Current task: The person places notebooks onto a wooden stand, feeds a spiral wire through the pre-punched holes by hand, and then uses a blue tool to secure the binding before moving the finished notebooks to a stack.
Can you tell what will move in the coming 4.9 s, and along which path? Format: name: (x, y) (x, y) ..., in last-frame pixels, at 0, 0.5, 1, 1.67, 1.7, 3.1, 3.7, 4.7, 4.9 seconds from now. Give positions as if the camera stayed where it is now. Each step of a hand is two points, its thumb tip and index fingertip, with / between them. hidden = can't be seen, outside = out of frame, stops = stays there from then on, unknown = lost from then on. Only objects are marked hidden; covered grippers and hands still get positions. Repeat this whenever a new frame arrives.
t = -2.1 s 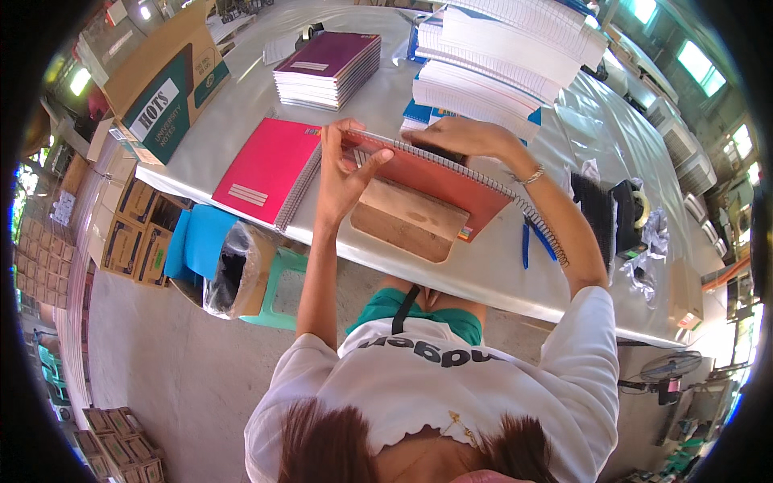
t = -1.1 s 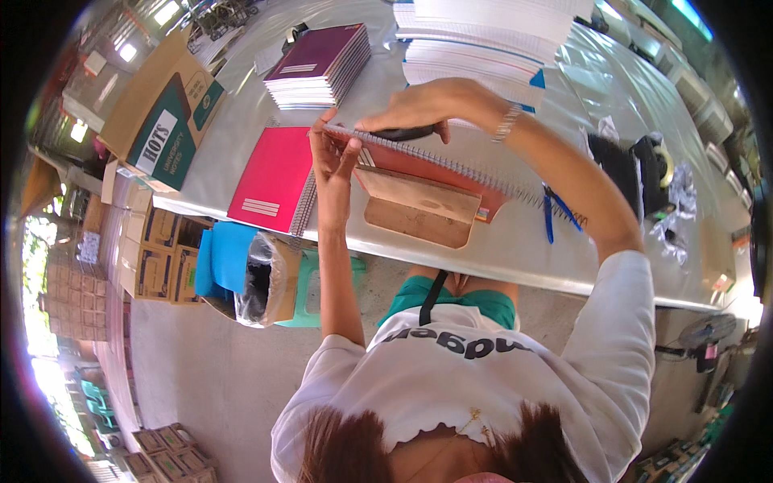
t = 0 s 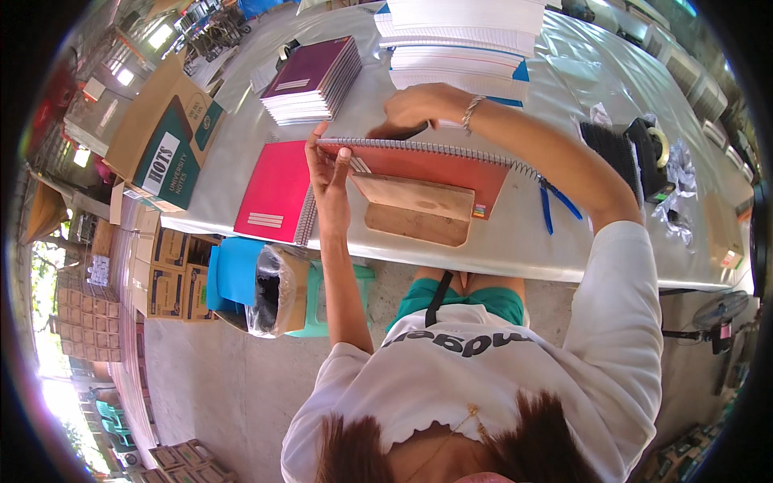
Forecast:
red-brown spiral notebook: (420, 167) (414, 172) (415, 166) (449, 170) (448, 170) (425, 176) (261, 154) (284, 189) (284, 189)
black rubber pad: (403, 130) (358, 131) (408, 138) hidden hidden (489, 161) stops
blue-handled cutting pliers: (553, 202) (553, 202) (553, 202) (548, 204) (551, 203) (497, 206) (545, 201) stops
left hand: (349, 148)/(325, 124) (344, 151)/(314, 124) (346, 148)/(326, 126) (388, 177)/(377, 167) (387, 176)/(376, 166) (386, 186)/(380, 169) (161, 115)/(163, 95) (286, 187)/(269, 178) (287, 184)/(270, 176)
right hand: (365, 146)/(402, 121) (320, 133)/(344, 129) (373, 142)/(401, 134) (545, 208)/(558, 188) (547, 209)/(561, 189) (505, 212)/(513, 192) (549, 205)/(551, 191) stops

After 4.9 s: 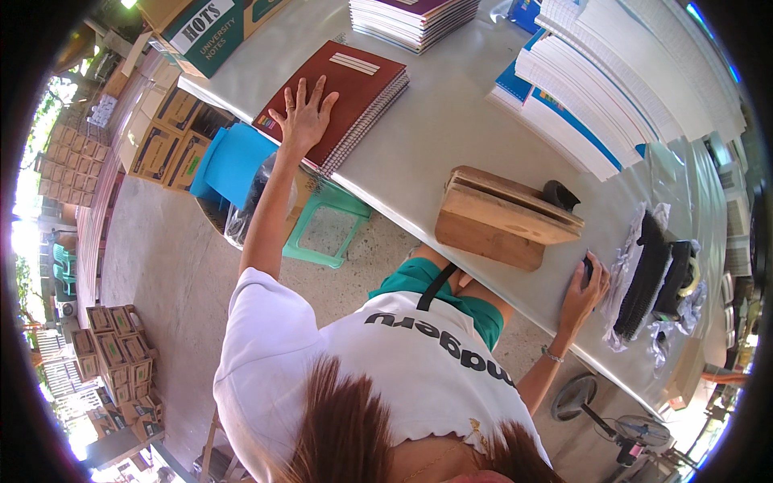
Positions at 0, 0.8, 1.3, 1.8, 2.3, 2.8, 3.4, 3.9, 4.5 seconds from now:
left hand: (336, 97)/(321, 79) (339, 96)/(325, 78) (450, 0)/outside unknown

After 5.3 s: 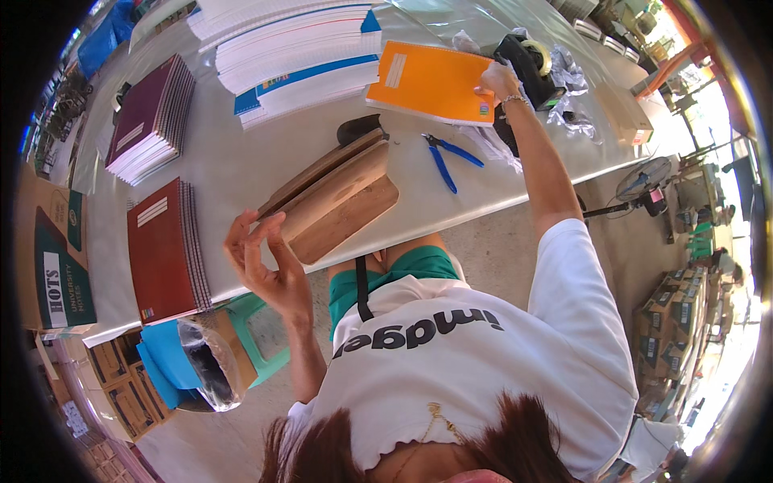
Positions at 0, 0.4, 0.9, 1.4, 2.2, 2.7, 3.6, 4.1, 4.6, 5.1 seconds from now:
orange notebook: (435, 83) (438, 82) (435, 81) (435, 81) (445, 71) (475, 86) (410, 121) (294, 179) (286, 180) (278, 175)
left hand: (276, 227)/(279, 218) (264, 249)/(266, 242) (268, 252)/(269, 244) (275, 255)/(274, 245) (278, 245)/(280, 238) (266, 247)/(270, 240) (252, 244)/(241, 238) (257, 221)/(233, 202) (154, 204)/(164, 170) (369, 179)/(316, 143)
right hand: (478, 89)/(489, 80) (480, 90)/(492, 79) (474, 88)/(491, 83) (471, 84)/(486, 77) (492, 72)/(491, 66) (505, 105)/(511, 85) (459, 101)/(460, 79) (489, 98)/(478, 76) (500, 78)/(507, 72) (503, 53)/(494, 44)

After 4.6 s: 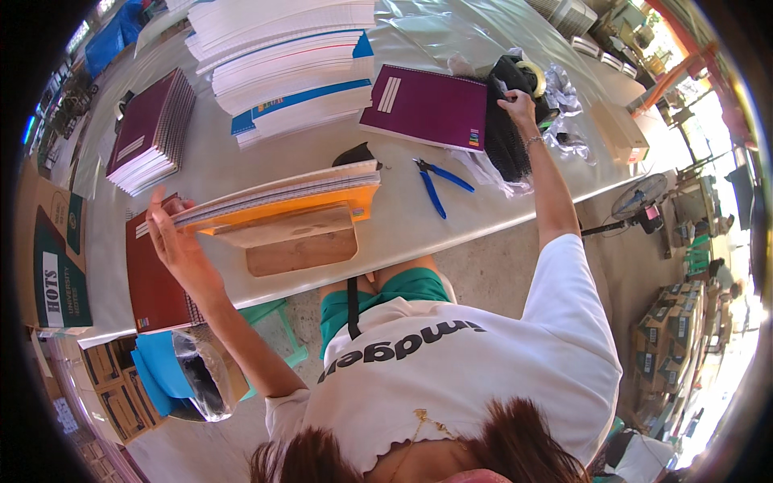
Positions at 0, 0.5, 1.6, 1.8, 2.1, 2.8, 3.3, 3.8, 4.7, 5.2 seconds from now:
black rubber pad: (355, 156) (355, 156) (355, 156) (355, 156) (343, 175) (374, 148) (403, 140) (362, 157) (360, 136) (351, 135)
orange notebook: (280, 202) (269, 203) (261, 197) (273, 207) (275, 206) (255, 201) (261, 212) (256, 211) (283, 209) (297, 199)
black spiral wire coil: hidden (483, 61) (417, 161) (412, 205) (414, 197) (439, 202) (434, 176) (426, 174) (407, 178) (404, 164)
left hand: (153, 220)/(163, 186) (357, 209)/(306, 173) (389, 175)/(368, 154) (365, 204)/(366, 187) (352, 195)/(354, 182) (390, 196)/(381, 169) (374, 180)/(325, 172) (370, 186)/(322, 175) (365, 187)/(306, 146) (334, 181)/(278, 160)
right hand: (498, 100)/(506, 94) (499, 77)/(491, 68) (414, 172)/(406, 163) (401, 182)/(384, 182) (362, 182)/(321, 173) (384, 176)/(357, 138) (477, 137)/(377, 129) (411, 138)/(354, 142) (356, 139)/(356, 132) (338, 125)/(340, 133)

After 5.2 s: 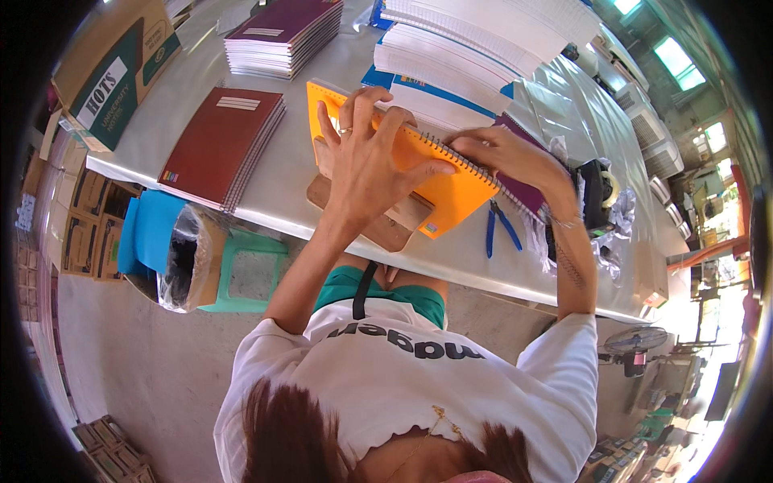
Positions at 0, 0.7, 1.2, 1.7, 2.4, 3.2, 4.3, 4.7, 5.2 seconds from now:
black rubber pad: (465, 145) (460, 127) (437, 125) (446, 116) (403, 106) (390, 67) (396, 139) stops
blue-handled cutting pliers: (499, 225) (499, 225) (499, 225) (499, 225) (499, 225) (499, 225) (492, 221) (450, 229) (354, 197)
orange notebook: (405, 163) (411, 157) (407, 157) (417, 155) (408, 151) (405, 155) (415, 161) (423, 164) (437, 164)
black spiral wire coil: (501, 188) (503, 185) (486, 178) (478, 153) (454, 138) (438, 142) (427, 141) (427, 143) (434, 145)
left hand: (439, 169)/(410, 124) (436, 158)/(407, 110) (392, 136)/(350, 78) (381, 118)/(335, 62) (355, 108)/(338, 70) (338, 105)/(329, 72) (350, 157)/(342, 144) (359, 145)/(356, 131) (349, 163)/(359, 143)
right hand: (466, 130)/(456, 139) (451, 117)/(445, 121) (450, 99)/(417, 114) (442, 91)/(446, 96) (426, 69)/(400, 92) (406, 31)/(358, 70) (487, 231)/(510, 218) (435, 225)/(468, 191) (343, 204)/(356, 173)

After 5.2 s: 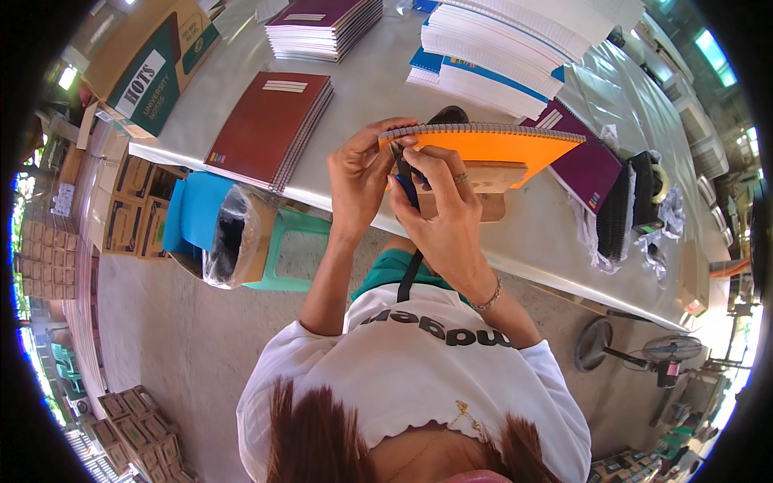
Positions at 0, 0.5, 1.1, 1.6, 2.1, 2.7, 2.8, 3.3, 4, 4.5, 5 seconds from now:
blue-handled cutting pliers: (406, 176) (407, 185) (449, 221) (557, 219) (548, 230) (555, 231) stops
orange notebook: (489, 147) (489, 151) (485, 151) (313, 75) (265, 127) (267, 128) (269, 125) (280, 115) stops
purple notebook: (580, 157) (580, 157) (580, 157) (580, 157) (580, 157) (571, 155) (574, 158) (584, 147) (592, 145) (481, 138) (428, 126)
black spiral wire coil: (486, 128) (486, 130) (486, 132) (384, 128) (301, 134) (301, 132) (303, 131) (319, 123) stops
left hand: (401, 143)/(410, 123) (395, 150)/(410, 136) (396, 151)/(411, 130) (202, 90)/(203, 80) (200, 147)/(197, 145) (208, 150)/(205, 149) (207, 148)/(204, 146) (200, 147)/(186, 142) (265, 154)/(256, 146) (395, 173)/(366, 131) (370, 123)/(353, 90)
right hand: (394, 184)/(408, 152) (399, 186)/(410, 158) (436, 199)/(439, 183) (550, 213)/(560, 204) (559, 210)/(567, 202) (600, 178)/(619, 184) (600, 178)/(618, 186) (612, 177)/(624, 172) (607, 186)/(620, 177) (523, 177)/(533, 153) (621, 188)/(632, 187)

